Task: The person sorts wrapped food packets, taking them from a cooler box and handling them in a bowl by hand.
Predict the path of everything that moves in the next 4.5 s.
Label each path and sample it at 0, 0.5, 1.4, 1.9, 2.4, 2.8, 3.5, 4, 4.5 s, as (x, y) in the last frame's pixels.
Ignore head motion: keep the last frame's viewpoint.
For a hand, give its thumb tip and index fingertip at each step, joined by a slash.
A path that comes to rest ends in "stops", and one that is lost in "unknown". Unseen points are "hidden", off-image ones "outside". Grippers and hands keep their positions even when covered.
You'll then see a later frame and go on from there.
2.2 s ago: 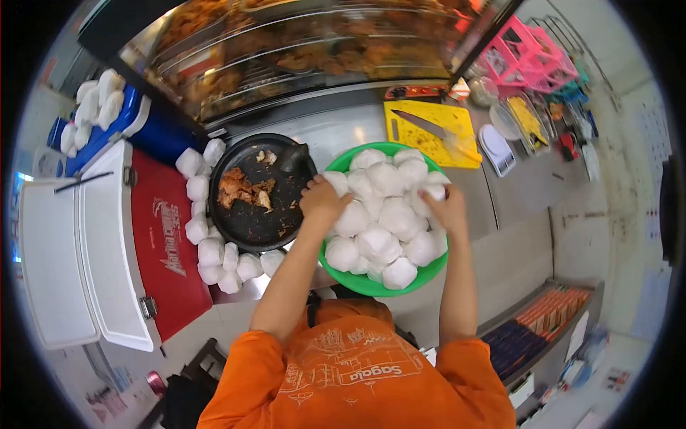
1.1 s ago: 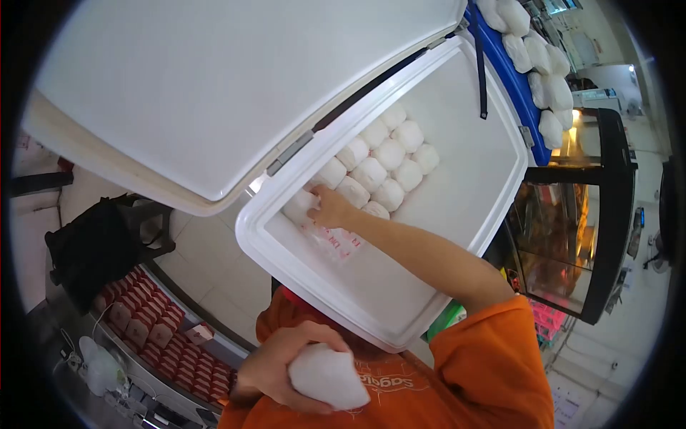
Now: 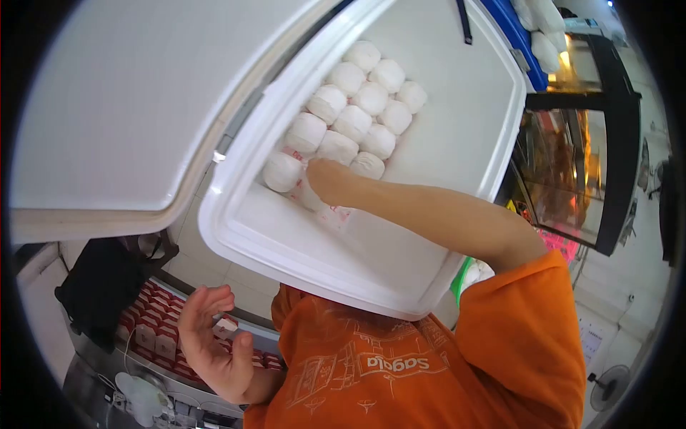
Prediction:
white wrapped food packet: hidden hidden (521, 287) (377, 200) (344, 205) stops
white wrapped food packet: hidden hidden (476, 314) (381, 377) (263, 355) (361, 212) (370, 89) (372, 51) (372, 51)
left hand: (248, 334)/(197, 286) (490, 362)/(498, 343) (496, 327)/(501, 304) (392, 408)/(413, 367) (249, 409)/(200, 303) (350, 158)/(321, 90) (196, 311)/(174, 293) (489, 394)/(504, 380) (483, 258)/(492, 244)
right hand: (315, 192)/(314, 181) (604, 259)/(605, 249) (523, 294)/(522, 277) (372, 211)/(372, 196) (337, 173)/(348, 174) (352, 266)/(360, 147) (374, 30)/(370, 27) (635, 225)/(635, 204) (499, 276)/(508, 275)

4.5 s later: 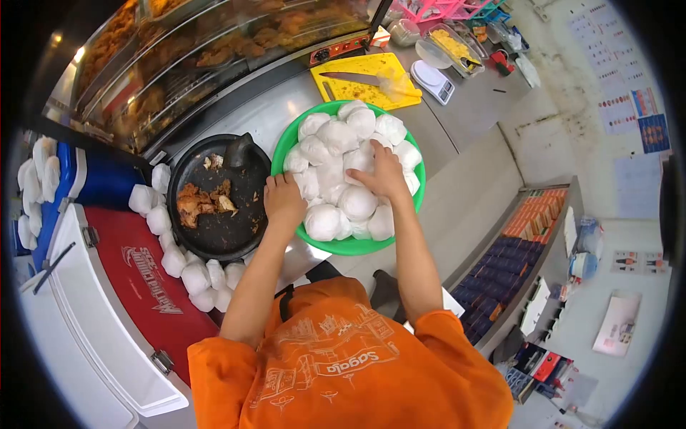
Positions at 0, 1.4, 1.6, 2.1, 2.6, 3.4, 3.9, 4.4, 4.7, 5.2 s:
white wrapped food packet: (364, 161) (102, 269) (118, 253) (109, 263) stops
white wrapped food packet: (300, 184) outside (136, 428) (102, 394) (99, 353) (125, 243) stops
white wrapped food packet: hidden hidden hidden hidden hidden hidden (356, 250) (375, 229) (366, 228) (76, 319)
white wrapped food packet: hidden hidden hidden hidden hidden hidden (303, 241) (330, 222) (303, 267) outside
left hand: (301, 200)/(288, 176) outside/(132, 421) outside/(129, 421) (118, 397)/(97, 382) (117, 391)/(94, 370) (143, 422)/(128, 408) outside/(237, 419) (337, 235)/(319, 205) (320, 297)/(300, 252) outside
right hand: (354, 172)/(374, 142) (100, 276)/(97, 256) (117, 256)/(118, 233) (76, 298)/(93, 294) (98, 349)/(101, 330) (116, 230)/(118, 223) (378, 208)/(394, 195) (375, 246)/(391, 218) (356, 241)/(370, 209) (77, 329)/(72, 306)

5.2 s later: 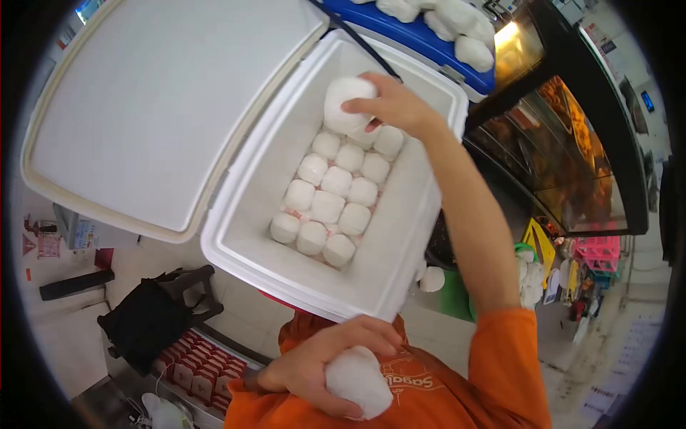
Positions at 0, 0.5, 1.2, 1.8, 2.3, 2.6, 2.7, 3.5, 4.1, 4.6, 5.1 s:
white wrapped food packet: (349, 105) (330, 141) (324, 138) stops
white wrapped food packet: (358, 382) (217, 260) (354, 154) hidden hidden hidden hidden (352, 151) stops
white wrapped food packet: hidden hidden hidden hidden (509, 325) (516, 325) (515, 320) (378, 156) (372, 159) stops
white wrapped food packet: hidden hidden hidden hidden (537, 281) (538, 272) (537, 266) (251, 347) (242, 194) (315, 169) (311, 170)
left hand: (361, 417)/(390, 350) (219, 269)/(222, 210) (257, 273)/(270, 224) (397, 367)/(424, 340) (524, 300)/(529, 278) (529, 289)/(541, 274) (527, 283)/(539, 268) (257, 377)/(270, 319) (232, 217)/(234, 185) (249, 299)/(258, 263) (357, 371)/(383, 348)
right hand: (351, 112)/(356, 92) (335, 140)/(348, 131) (353, 149)/(361, 148) (379, 124)/(384, 122) (517, 324)/(525, 325) (513, 326)/(525, 327) (512, 321)/(525, 321) (371, 159)/(377, 147) (271, 172)/(272, 161) (315, 167)/(324, 154) (352, 133)/(358, 124)

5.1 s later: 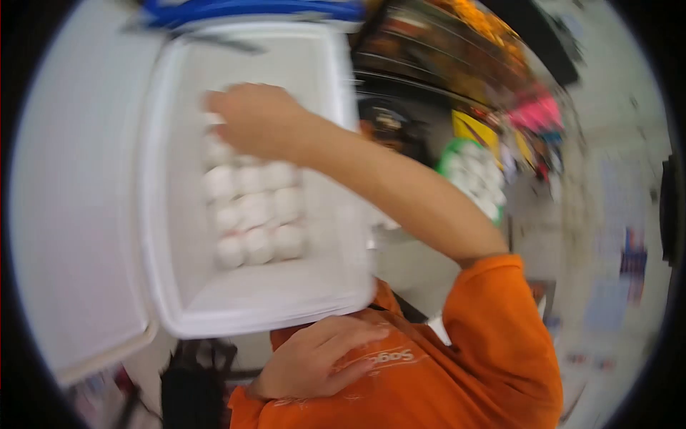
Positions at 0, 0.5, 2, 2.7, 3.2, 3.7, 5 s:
white wrapped food packet: hidden (485, 213) (251, 157) (250, 168) (249, 176) stops
white wrapped food packet: hidden (483, 200) (302, 401) (170, 296) (271, 177) (276, 180) (276, 180)
left hand: (370, 361)/(380, 331) (481, 218)/(484, 200) (312, 421)/(300, 360) (168, 306)/(166, 274) (166, 339)/(151, 294) (225, 383)/(209, 349) (486, 195)/(476, 180)
right hand: (228, 135)/(230, 121) (488, 210)/(494, 210) (244, 164)/(251, 144) (161, 221)/(185, 210) (270, 180)/(269, 165) (261, 148)/(263, 146) (491, 169)/(495, 156)

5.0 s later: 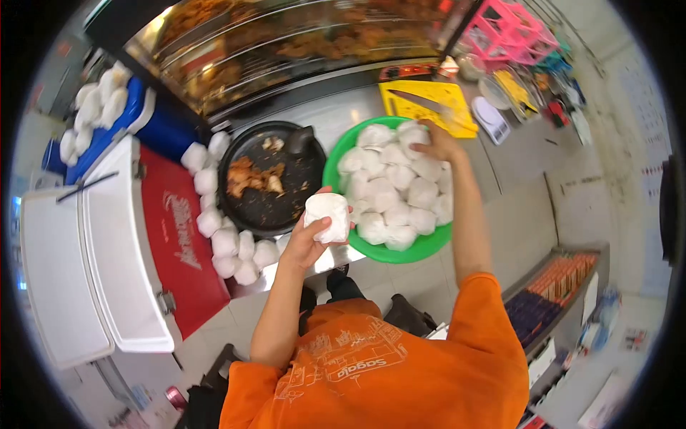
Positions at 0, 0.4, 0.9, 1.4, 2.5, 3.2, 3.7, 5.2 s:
white wrapped food packet: (415, 137) (406, 138) (116, 260) (163, 280) stops
white wrapped food packet: (327, 217) (269, 272) (171, 386) (141, 374) (120, 351) (117, 344) (113, 333) (161, 275)
left hand: (328, 220)/(332, 193) (234, 297)/(254, 244) (131, 392)/(137, 372) (118, 384)/(120, 359) (104, 358)/(101, 352) (99, 357)/(101, 345) (89, 350)/(89, 328) (143, 406)/(148, 402)
right hand: (413, 149)/(421, 125) (390, 154)/(396, 127) (100, 307)/(92, 279) (138, 291)/(136, 283) (106, 365)/(106, 360) (94, 336)/(90, 329) (101, 350)/(97, 327) (242, 253)/(253, 248)

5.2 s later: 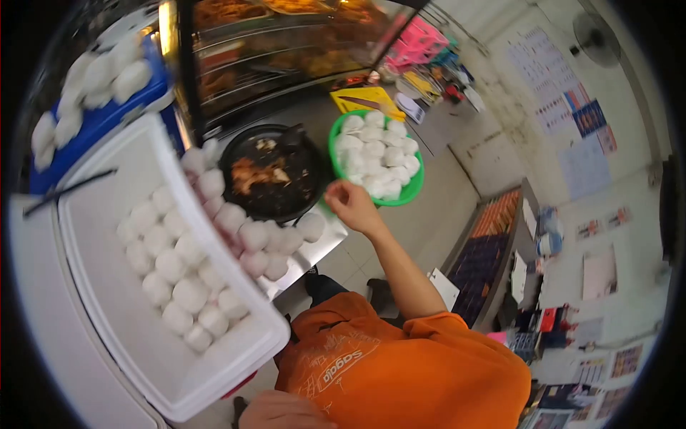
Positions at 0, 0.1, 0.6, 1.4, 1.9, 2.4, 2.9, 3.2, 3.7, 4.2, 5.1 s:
white wrapped food packet: hidden hidden (362, 171) (385, 150) (373, 145) (370, 163) (390, 267) (379, 288) (380, 320) (372, 316) (366, 305)
left hand: outside/(324, 421) (370, 386)/(376, 367) (364, 174)/(366, 167) (381, 136)/(377, 138) (366, 140)/(355, 135) (352, 162)/(342, 160) (391, 278)/(379, 262) (385, 297)/(378, 279) (387, 331)/(380, 308) (382, 321)/(352, 304) (347, 321)/(342, 319)
right hand: (331, 193)/(336, 188) (368, 195)/(376, 190) (400, 194)/(399, 179) (385, 169)/(384, 151) (389, 153)/(382, 155) (388, 155)/(379, 149) (397, 251)/(391, 252) (403, 279)/(394, 273) (386, 299)/(380, 292) (376, 316)/(360, 297) (378, 306)/(349, 282)

